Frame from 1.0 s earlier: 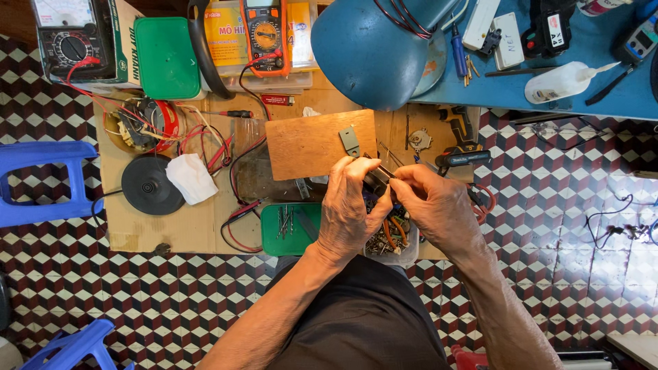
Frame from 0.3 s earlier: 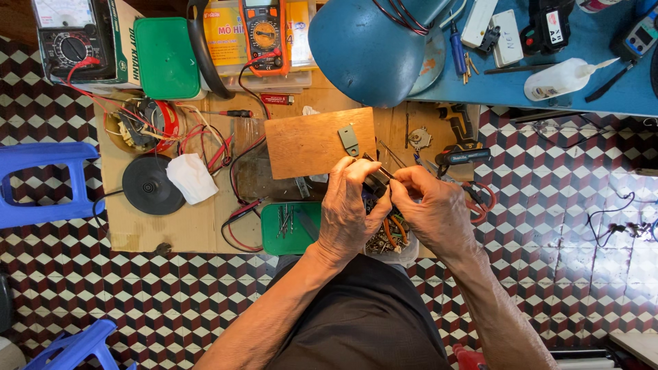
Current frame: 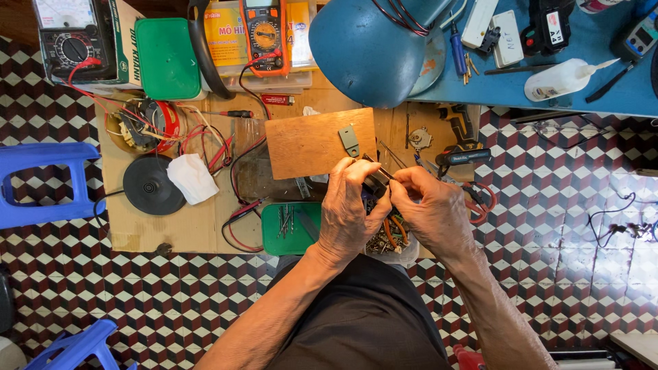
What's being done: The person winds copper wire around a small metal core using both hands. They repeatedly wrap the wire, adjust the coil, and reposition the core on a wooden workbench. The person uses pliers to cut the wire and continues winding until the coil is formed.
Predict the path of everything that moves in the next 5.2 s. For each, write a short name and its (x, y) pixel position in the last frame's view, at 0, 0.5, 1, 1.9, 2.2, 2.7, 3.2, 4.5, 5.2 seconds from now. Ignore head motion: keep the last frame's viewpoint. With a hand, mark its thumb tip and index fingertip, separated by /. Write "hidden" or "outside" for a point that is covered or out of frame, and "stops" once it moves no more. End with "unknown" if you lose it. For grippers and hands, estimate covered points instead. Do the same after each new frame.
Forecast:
small dark metal transformer core: (375, 181) (363, 177) (370, 191) (379, 205) (375, 203) (366, 184) (364, 184) (359, 182) (354, 177)
thin copper wire: (387, 173) (376, 173) (378, 187) (387, 194) (384, 197) (368, 173) (369, 172) (372, 172) hidden
left hand: (389, 191)/(371, 164) (378, 188)/(355, 164) (379, 213)/(356, 189) (381, 223)/(380, 189) (379, 221)/(387, 181) (372, 204)/(364, 167) (370, 200)/(365, 162) (368, 191)/(371, 182) (365, 184)/(364, 184)
right hand: (394, 186)/(394, 182) (404, 189)/(404, 176) (393, 191)/(383, 184) (389, 174)/(383, 175) (388, 175)/(383, 176) (383, 178)/(382, 172) (382, 173)/(382, 167) (380, 167)/(386, 161) (406, 173)/(410, 168)

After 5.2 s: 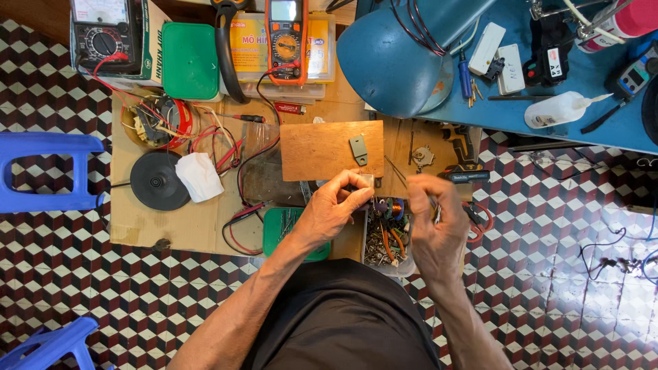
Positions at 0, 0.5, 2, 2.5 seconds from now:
left hand: (367, 193)/(366, 193) (375, 195)/(375, 192) (363, 167)/(369, 172) (360, 166)/(372, 180)
right hand: (408, 184)/(411, 180) (384, 202)/(378, 193) (382, 197)/(383, 201) (382, 185)/(376, 187)

